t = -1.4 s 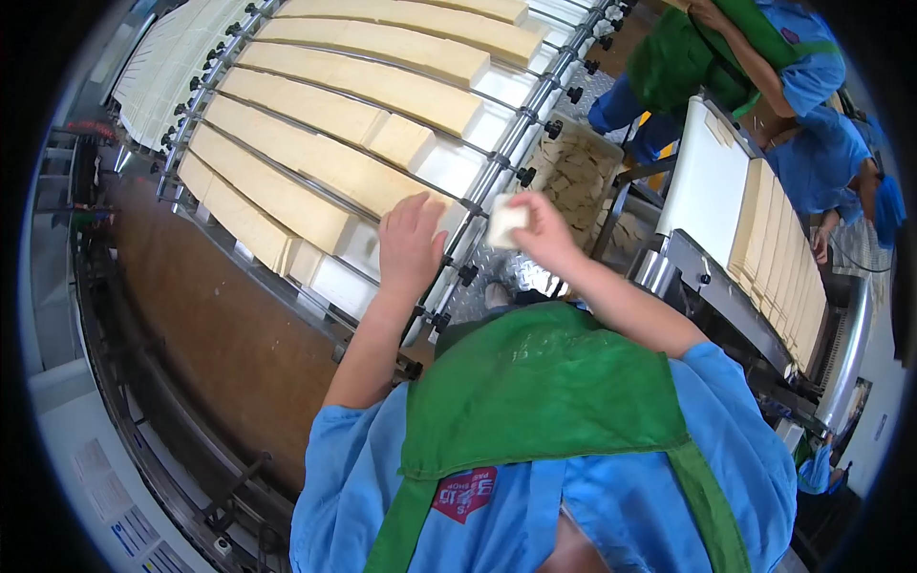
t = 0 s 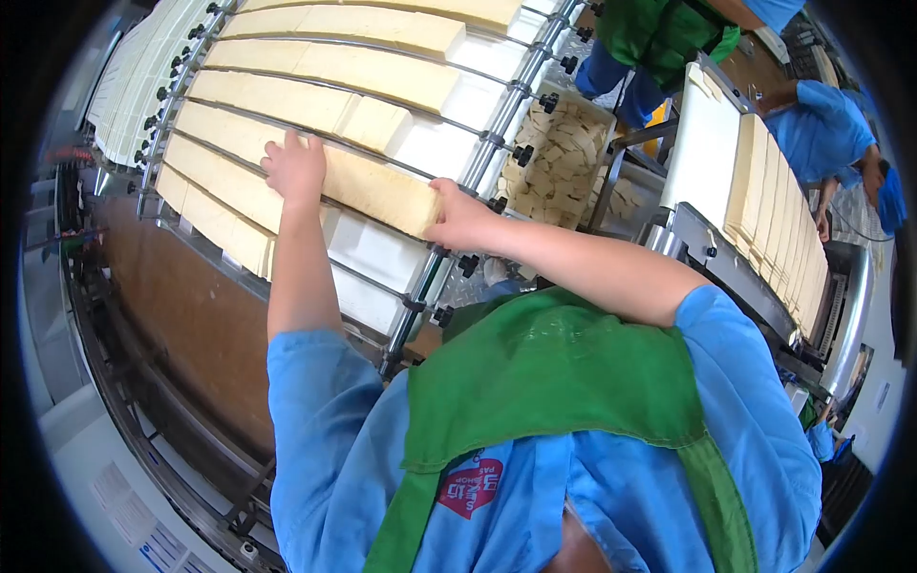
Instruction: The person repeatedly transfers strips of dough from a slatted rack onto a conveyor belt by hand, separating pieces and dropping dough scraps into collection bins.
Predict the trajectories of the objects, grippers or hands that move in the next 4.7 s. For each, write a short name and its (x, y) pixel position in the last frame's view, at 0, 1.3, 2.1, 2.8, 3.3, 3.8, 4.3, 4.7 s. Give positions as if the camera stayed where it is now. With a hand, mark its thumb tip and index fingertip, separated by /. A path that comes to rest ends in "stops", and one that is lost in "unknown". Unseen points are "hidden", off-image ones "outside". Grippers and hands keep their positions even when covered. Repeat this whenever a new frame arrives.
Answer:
long dough strip: (370, 189) (566, 5) hidden hidden hidden hidden hidden hidden
long dough strip: hidden (768, 172) (760, 183) (710, 167) (521, 195) (378, 325) (329, 301) (312, 293)
small dough scrap: hidden hidden hidden hidden hidden (474, 354) (394, 328) (433, 318)
left hand: (315, 137)/(288, 133) (741, 140)/(729, 117) (762, 147)/(761, 123) (690, 109)/(663, 89) (387, 112)/(372, 120) (284, 260)/(289, 268) (298, 277)/(281, 264) (382, 334)/(372, 314)
right hand: (429, 230)/(435, 180) (735, 227)/(734, 221) (733, 236)/(741, 224) (726, 228)/(744, 200) (638, 242)/(630, 204) (474, 370)/(446, 333) (397, 343)/(380, 307) (447, 316)/(416, 294)

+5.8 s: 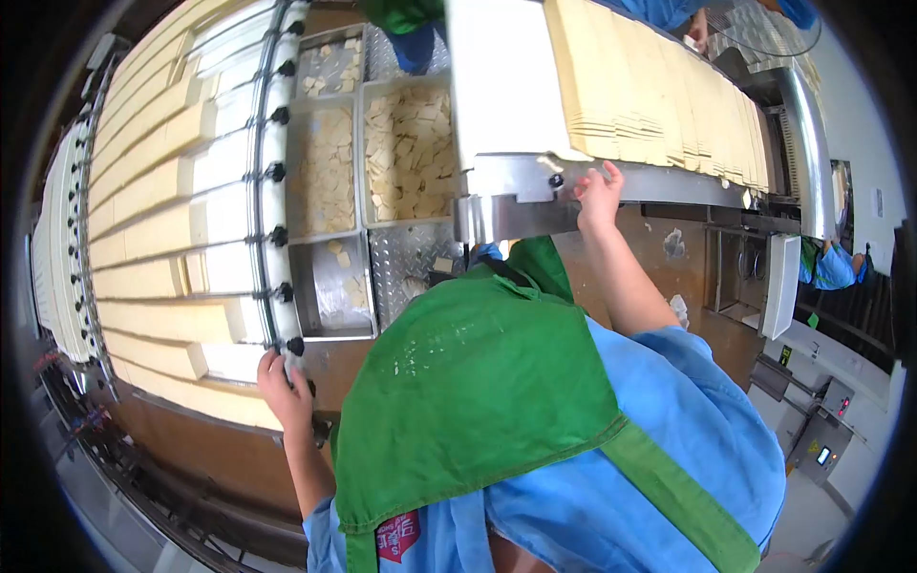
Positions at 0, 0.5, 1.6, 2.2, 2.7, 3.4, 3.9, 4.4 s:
long dough strip: (576, 74) (583, 63) (492, 81) (319, 120) (228, 152) (173, 178) stops
short block of dough slices: hidden hidden hidden hidden hidden (227, 210) (195, 222) (195, 222)
small dough scrap: hidden hidden hidden hidden hidden (242, 210) (279, 211) hidden
left hand: (292, 368)/(281, 354) (501, 104)/(503, 93) (457, 25)/(408, 18) (200, 137)/(207, 141) (216, 152)/(212, 158) (196, 226)/(196, 224) (222, 243)/(217, 239) (382, 147)/(382, 139)
right hand: (591, 168)/(604, 163) (587, 148)/(603, 132) (548, 140)/(565, 103) (420, 105)/(424, 67) (288, 124)/(286, 116) (247, 217)/(237, 202) (271, 199)/(270, 198) (573, 167)/(574, 158)

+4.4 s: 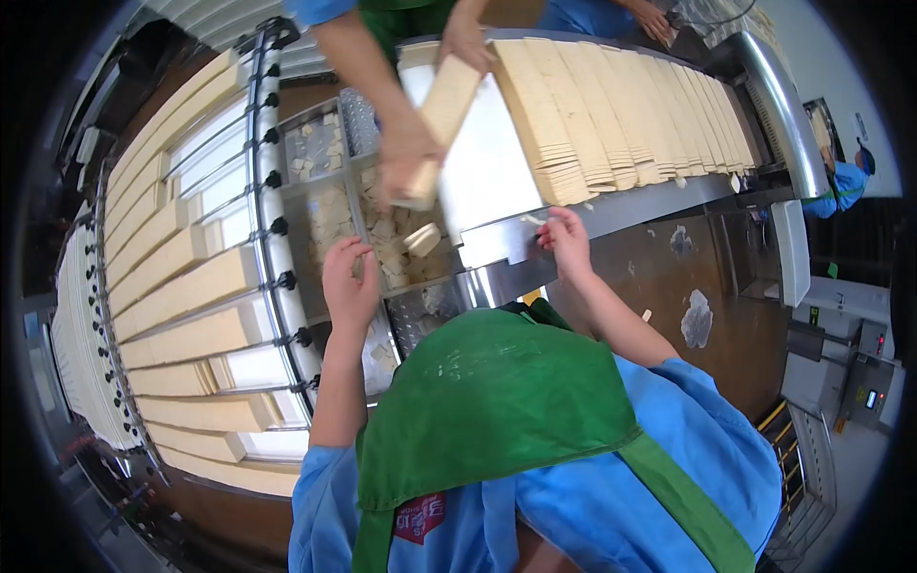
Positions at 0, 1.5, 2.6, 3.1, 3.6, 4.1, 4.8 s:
long dough strip: (533, 122) (471, 142) (291, 361) (262, 369) (230, 380) (233, 375) (204, 380)
small dough scrap: hidden hidden (349, 338) (310, 349) (286, 352) (292, 343) hidden
left hand: (369, 255)/(367, 248) (411, 99)/(369, 100) (219, 367)/(225, 368) (202, 378)/(202, 381) (281, 380)/(247, 373) (286, 375)/(247, 367) (283, 408)/(258, 404)
right hand: (548, 219)/(548, 210) (544, 179)/(546, 148) (353, 367)/(335, 336) (315, 372)/(299, 340) (289, 374)/(272, 344) (300, 368)/(279, 341) (393, 305)/(388, 294)

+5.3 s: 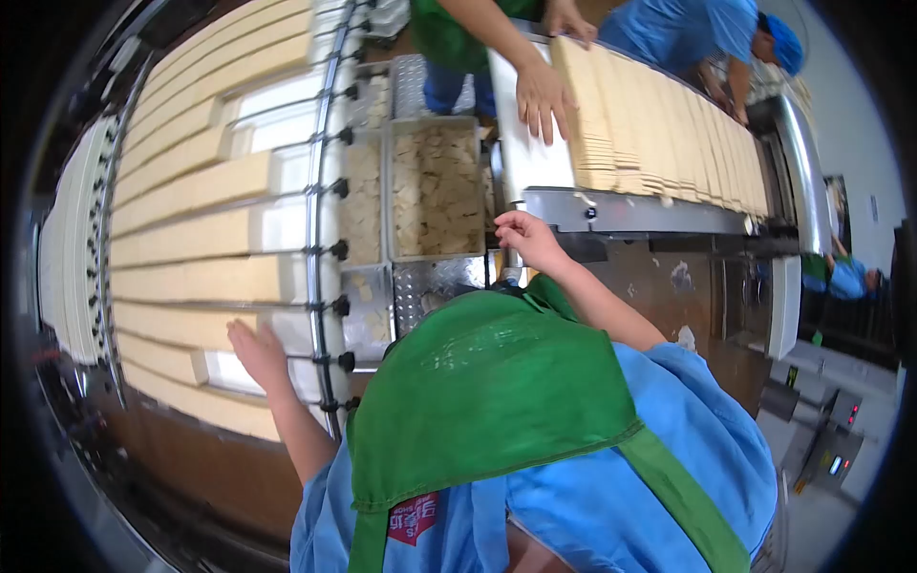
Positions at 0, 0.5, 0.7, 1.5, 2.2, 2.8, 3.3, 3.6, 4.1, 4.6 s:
long dough strip: hidden (610, 115) (608, 113) (589, 116) (509, 144) (325, 348) (268, 383) (252, 377) (199, 330) (199, 330)
small dough scrap: hidden hidden hidden hidden hidden hidden (337, 401) (306, 379) hidden hidden
left hand: (262, 325)/(237, 320) (389, 189)/(384, 177) (553, 140)/(557, 130) (596, 67)/(581, 43) (465, 103)/(429, 101) (212, 350)/(217, 346) (208, 368)/(195, 364) (226, 378)/(216, 372) (276, 329)/(271, 321) (377, 271)/(365, 259)
right hand: (501, 232)/(496, 222) (620, 190)/(630, 182) (618, 182)/(628, 174) (605, 187)/(611, 165) (577, 184)/(594, 145) (425, 348)/(401, 316) (342, 402)/(321, 395) (312, 396)/(305, 389) (476, 254)/(468, 242) (595, 226)/(589, 224)

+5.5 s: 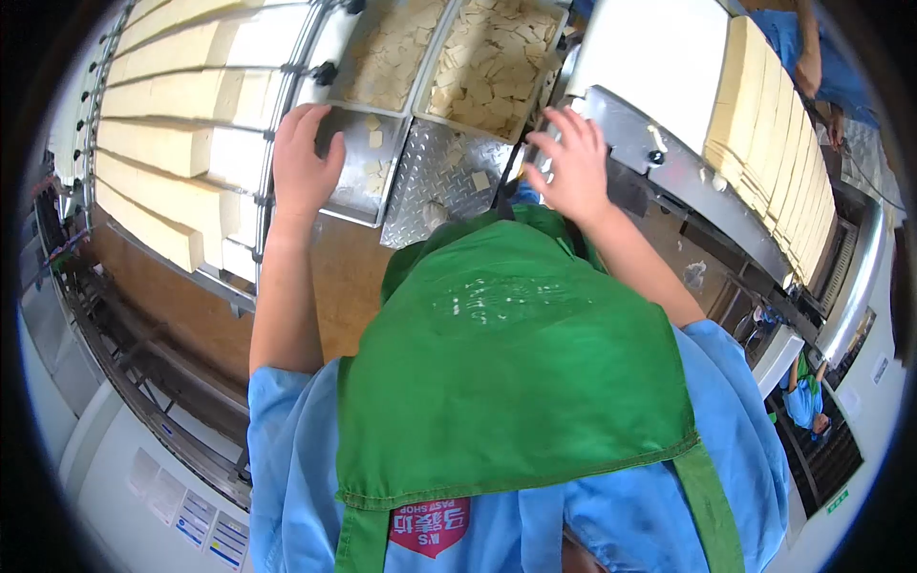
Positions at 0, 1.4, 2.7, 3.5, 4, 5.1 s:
left hand: (337, 133)/(327, 106) (273, 197)/(261, 179) stops

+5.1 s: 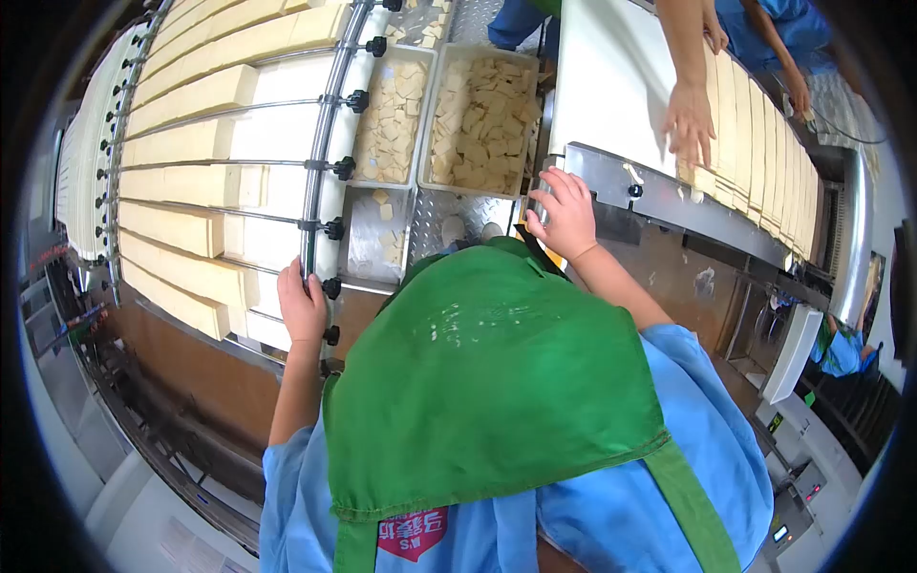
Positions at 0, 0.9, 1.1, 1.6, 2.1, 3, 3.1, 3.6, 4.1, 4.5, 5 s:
left hand: (312, 278)/(299, 259) (386, 285)/(399, 267) (386, 279)/(404, 262) (412, 265)/(420, 259) unknown
right hand: (534, 209)/(535, 195) (537, 283)/(539, 279) (536, 296)/(542, 294) (554, 299)/(563, 289) unknown

